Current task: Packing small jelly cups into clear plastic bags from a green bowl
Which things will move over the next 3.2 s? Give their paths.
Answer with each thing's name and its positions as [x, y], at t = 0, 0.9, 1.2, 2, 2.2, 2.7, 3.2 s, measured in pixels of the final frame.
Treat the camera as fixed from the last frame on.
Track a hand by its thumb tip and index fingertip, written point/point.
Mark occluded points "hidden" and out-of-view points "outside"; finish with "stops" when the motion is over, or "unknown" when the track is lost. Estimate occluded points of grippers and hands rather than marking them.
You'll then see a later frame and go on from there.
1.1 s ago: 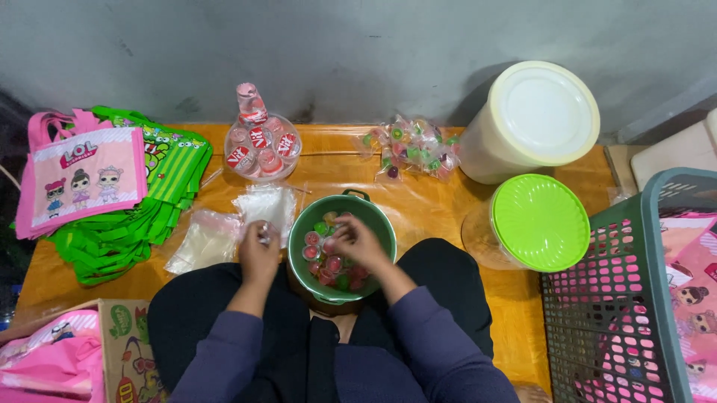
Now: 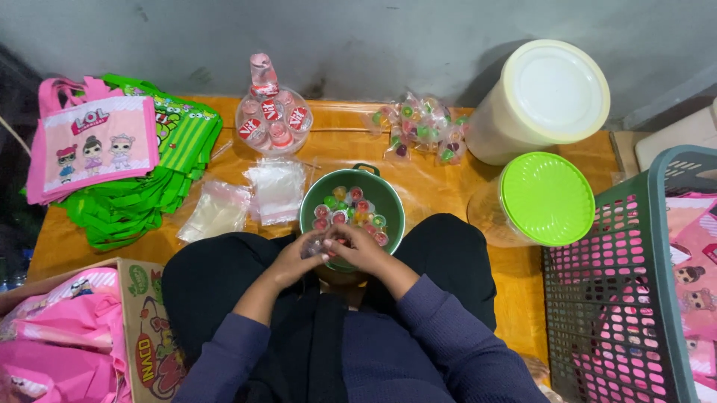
small clear plastic bag: [315, 246] [301, 226] [295, 225] [301, 230] [302, 227] [295, 221] [295, 220]
left hand: [331, 260]/[326, 231] [320, 236]/[313, 212] [322, 236]/[299, 207] [325, 241]/[305, 217] [320, 240]/[308, 217] [309, 216]/[303, 208] [314, 221]/[299, 207]
right hand: [325, 244]/[323, 238] [346, 219]/[354, 201] [342, 207]/[346, 191] [336, 185]/[324, 180] [310, 223]/[300, 224] [364, 187]/[361, 177] [333, 200]/[337, 200]

